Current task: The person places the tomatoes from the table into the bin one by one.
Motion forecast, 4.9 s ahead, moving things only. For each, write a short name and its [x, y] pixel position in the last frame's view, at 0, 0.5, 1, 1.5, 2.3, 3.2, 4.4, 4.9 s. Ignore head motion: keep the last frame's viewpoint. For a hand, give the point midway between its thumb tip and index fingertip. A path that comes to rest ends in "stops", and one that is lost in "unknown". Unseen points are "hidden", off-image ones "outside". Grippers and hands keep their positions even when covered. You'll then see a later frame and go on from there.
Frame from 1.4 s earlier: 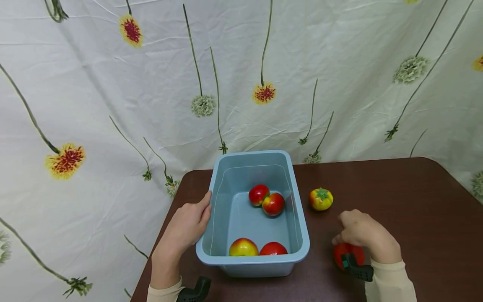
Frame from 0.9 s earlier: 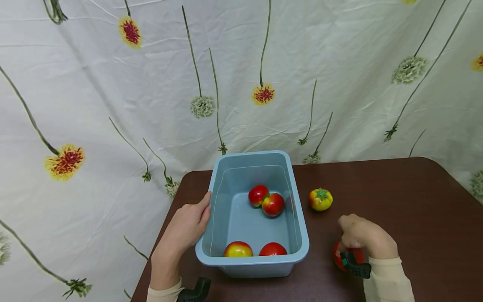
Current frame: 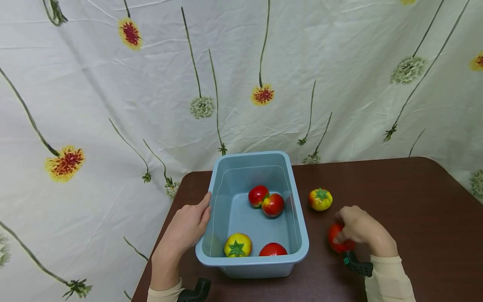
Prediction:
red tomato with yellow top: [342, 237] [334, 209] [329, 199] [324, 195] [316, 194] [295, 201] [280, 210] [262, 231]
right hand: [324, 232] [322, 203] [320, 192] [316, 188] [309, 187] [287, 195] [272, 205] [285, 196]

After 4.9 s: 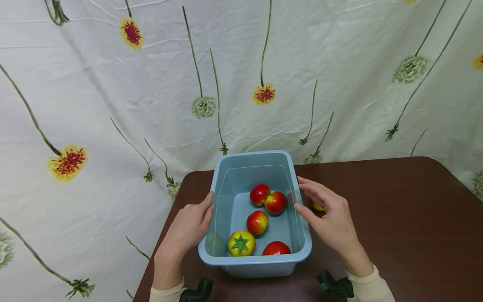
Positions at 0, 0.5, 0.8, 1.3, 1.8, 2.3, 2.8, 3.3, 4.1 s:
yellow-red tomato with green stem: [318, 206] [318, 206] [318, 206] [318, 206] [318, 206] [318, 206] [323, 199] [322, 199] [323, 195]
right hand: [286, 196] [295, 190] [298, 188] [306, 184] [308, 186] [313, 189] [315, 194] stops

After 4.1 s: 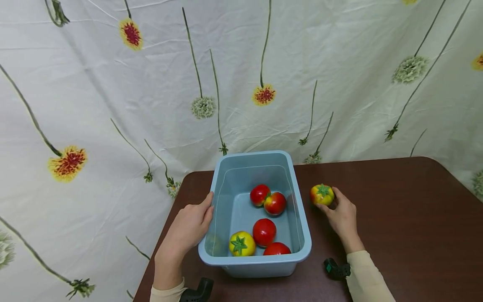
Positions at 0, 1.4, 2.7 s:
yellow-red tomato with green stem: [322, 195] [319, 181] hidden
right hand: [317, 195] [313, 182] unknown

